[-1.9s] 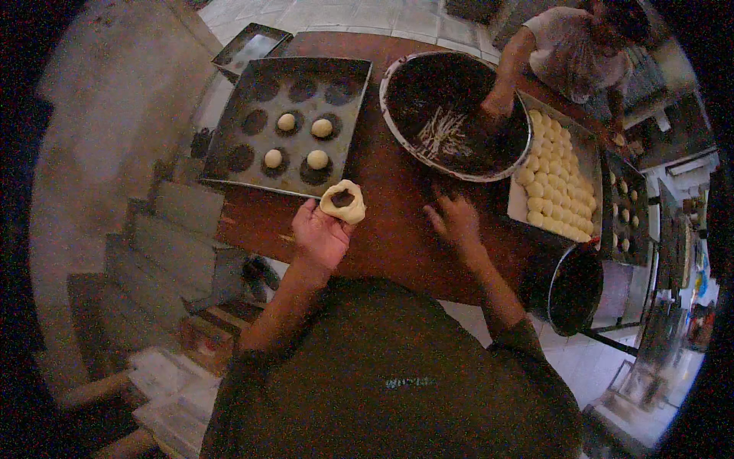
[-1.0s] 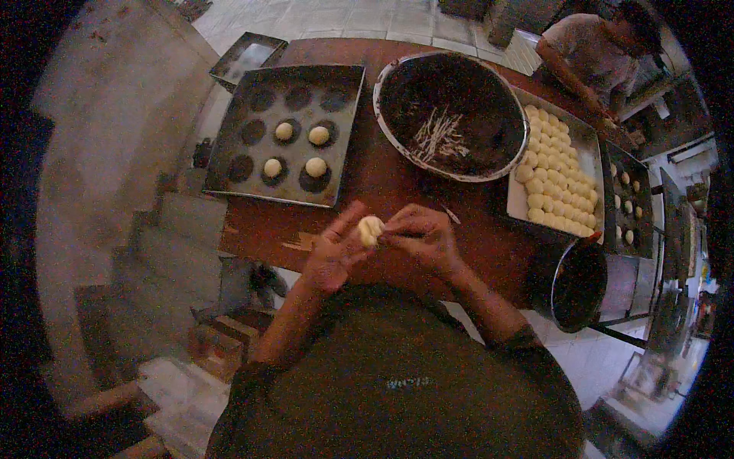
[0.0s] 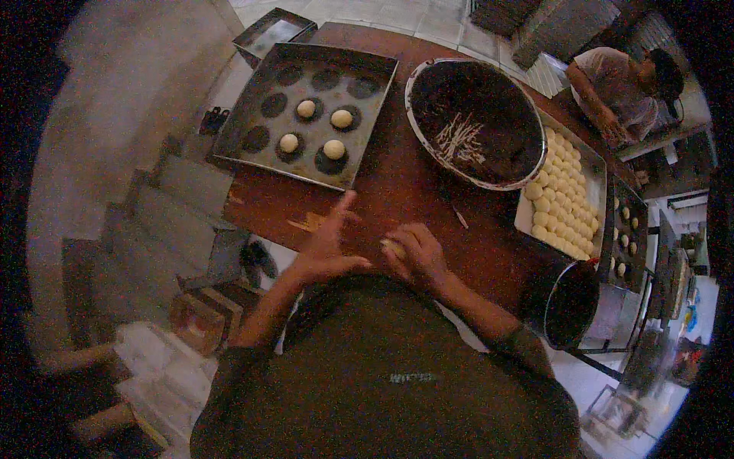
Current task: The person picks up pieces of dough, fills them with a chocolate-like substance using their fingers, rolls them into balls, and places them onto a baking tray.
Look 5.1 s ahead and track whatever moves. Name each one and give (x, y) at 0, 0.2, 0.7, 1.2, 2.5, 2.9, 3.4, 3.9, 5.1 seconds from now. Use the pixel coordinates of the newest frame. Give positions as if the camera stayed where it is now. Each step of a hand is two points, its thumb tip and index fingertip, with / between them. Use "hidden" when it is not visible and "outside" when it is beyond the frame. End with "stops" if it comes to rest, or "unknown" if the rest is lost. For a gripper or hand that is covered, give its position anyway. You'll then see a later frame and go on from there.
pale dough piece: (395, 248) (413, 225) (391, 224) (412, 231) (225, 122) stops
pale dough piece: hidden hidden hidden hidden hidden hidden hidden (596, 152) (345, 245)
pale dough piece: hidden hidden hidden hidden hidden hidden hidden (609, 129) (359, 223)
pale dough piece: hidden hidden hidden hidden hidden hidden hidden (599, 186) (487, 276)
pale dough piece: hidden hidden hidden hidden hidden hidden hidden (628, 160) (474, 267)
left hand: (365, 246)/(348, 204) (296, 212)/(262, 195) (296, 205)/(263, 194) (286, 192)/(252, 184) (281, 183)/(256, 172) (271, 166)/(251, 158) (236, 211)/(226, 203) (245, 260)/(238, 258) (347, 244)/(332, 220)
right hand: (389, 254)/(392, 233) (396, 223)/(402, 212) (382, 223)/(385, 211) (403, 232)/(402, 217) (373, 201)/(376, 197) (530, 186)/(540, 171) (511, 150)/(515, 145) (620, 176)/(614, 158) (391, 263)/(411, 223)

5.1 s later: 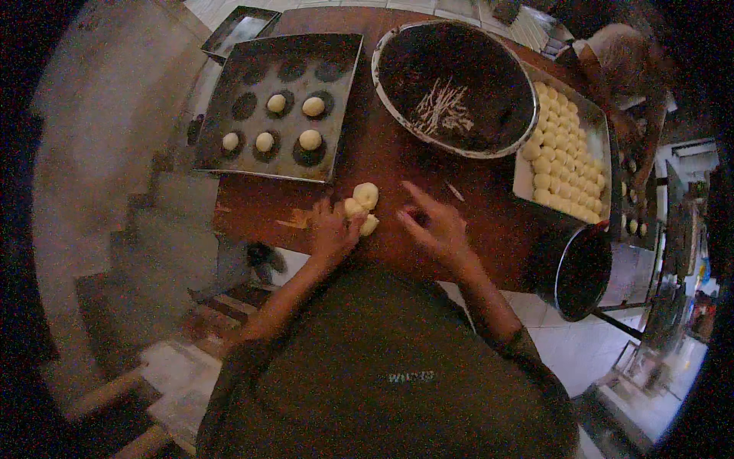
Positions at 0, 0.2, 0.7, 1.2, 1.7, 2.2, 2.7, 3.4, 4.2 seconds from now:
pale dough piece: (358, 217) (357, 215) (361, 236) (316, 234) (343, 213) (357, 210) (361, 212) (361, 212) (370, 228)
pale dough piece: (366, 195) (365, 197) (402, 213) stops
pale dough piece: (490, 214) (468, 234) stops
pale dough piece: (478, 207) (451, 230) stops
chocolate-coated metal spoon: (450, 187) (450, 187) (450, 187) (450, 187) (440, 144) (465, 106) (473, 89) (468, 83) (435, 196)
left hand: (359, 215)/(341, 197) (360, 215)/(346, 199) (369, 236)/(366, 216) (340, 240)/(313, 214) (350, 217)/(342, 197) (368, 213)/(358, 190) (370, 216)/(360, 192) (371, 213)/(358, 188) (374, 230)/(375, 213)
right hand: (399, 221)/(408, 182) (365, 201)/(374, 187) (382, 254)/(388, 205) (472, 228)/(484, 217) (456, 155)/(455, 144) (472, 115)/(478, 111) (474, 82)/(485, 82) (468, 89)/(474, 86) (452, 207)/(434, 200)

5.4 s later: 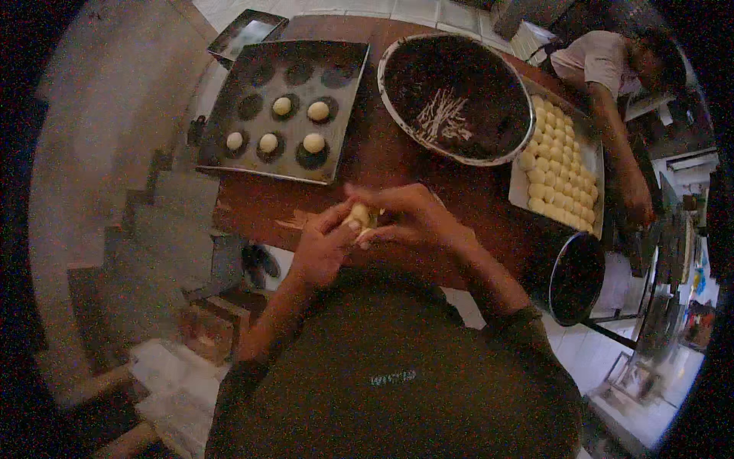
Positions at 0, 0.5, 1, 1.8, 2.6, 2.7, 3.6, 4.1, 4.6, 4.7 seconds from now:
pale dough piece: (362, 217) (359, 212) (322, 201) (362, 235) (358, 223) (349, 216) (353, 67) (339, 62) stops
pale dough piece: (387, 207) (387, 207) (387, 207) (387, 207) (387, 207) (387, 207) (387, 207) (386, 215) (376, 222) (368, 217)
left hand: (347, 212)/(357, 197) (356, 217)/(355, 195) (354, 190)/(354, 183) (294, 189)/(257, 185) unknown
right hand: (365, 236)/(355, 181) (377, 218)/(370, 201) (351, 216)/(340, 201) (344, 239)/(343, 225) (351, 229)/(342, 222) (346, 225)/(339, 218) (343, 67)/(352, 55) (398, 230)/(401, 211) (426, 199)/(429, 188) (428, 199)/(432, 190)

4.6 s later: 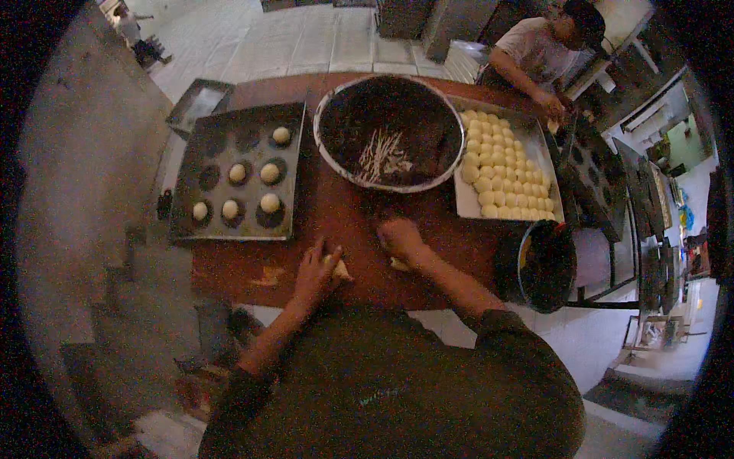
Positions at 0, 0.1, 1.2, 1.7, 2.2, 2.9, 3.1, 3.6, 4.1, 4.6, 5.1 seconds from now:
pale dough piece: (338, 269) (332, 266) (363, 230) (358, 250) (328, 258) (278, 235) (304, 240) (310, 239) (309, 238) (286, 234) (340, 264)
chocolate-coated metal spoon: (381, 224) (384, 220) (386, 149) (379, 180) (340, 245) (359, 218) (365, 210) stops
left hand: (338, 258)/(332, 241) (333, 271)/(331, 251) (377, 238)/(367, 204) (360, 259)/(359, 236) (318, 253)/(331, 248) (249, 232)/(278, 215) (291, 244)/(305, 229) (295, 244)/(290, 225) (312, 243)/(311, 228) (320, 225)/(317, 228) (275, 278)/(241, 251)
right hand: (382, 237)/(383, 226) (385, 236)/(387, 228) (390, 149)/(394, 145) (394, 185)/(381, 183) (358, 254)/(345, 232) (352, 228)/(342, 206) (322, 248)/(309, 218) (325, 249)/(318, 237) (329, 243)/(317, 227) (318, 266)/(310, 253) (336, 270)/(338, 250)

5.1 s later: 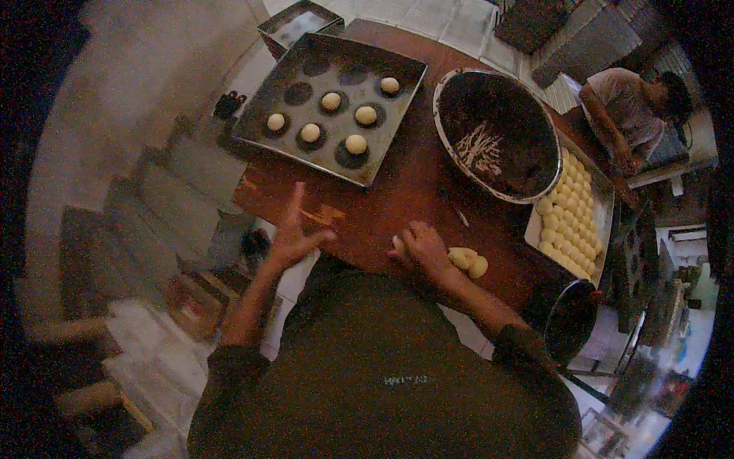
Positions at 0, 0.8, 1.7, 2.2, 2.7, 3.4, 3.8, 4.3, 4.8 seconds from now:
pale dough piece: (401, 242) (409, 221) (325, 45) stops
pale dough piece: (477, 266) (477, 266) (477, 266) (477, 266) (464, 244) (422, 206) (428, 217) (430, 214) (435, 206)
chocolate-coated metal spoon: (460, 213) (460, 213) (460, 213) (460, 213) (460, 213) (481, 97) (473, 145) (493, 157) (488, 160)
left hand: (330, 230)/(302, 189) (295, 180)/(266, 164) (306, 195)/(281, 178) (265, 191)/(257, 180) (407, 253)/(408, 233) (422, 219)/(437, 173) (427, 225)/(435, 194) (429, 223)/(438, 190) (437, 210)/(447, 179)
right hand: (391, 244)/(401, 225) (394, 223)/(396, 213) (327, 69)/(341, 52) (465, 241)/(477, 239) (462, 265)/(461, 259) (486, 130)/(486, 113) (477, 160)/(477, 156) (495, 177)/(492, 179) (504, 161)/(493, 166)

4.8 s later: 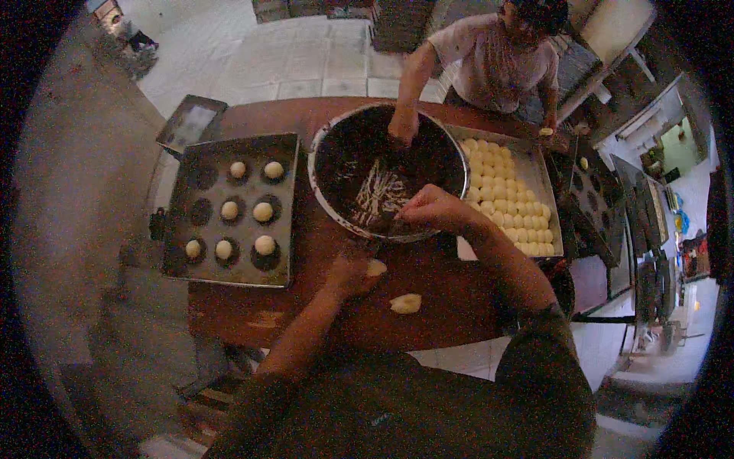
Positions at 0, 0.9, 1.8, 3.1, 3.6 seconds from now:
pale dough piece: (375, 269) (326, 290) (328, 344) (318, 321) (316, 320)
chocolate-coated metal spoon: (395, 221) (326, 287) (388, 263) stops
left hand: (377, 271)/(375, 244) (290, 282)/(314, 277) (323, 333)/(328, 313) (323, 321)/(317, 299) (328, 337)/(314, 299)
right hand: (405, 218)/(401, 223) (350, 301)/(336, 282) (320, 327)/(310, 288) (333, 328)/(319, 311) (333, 322)/(324, 299)

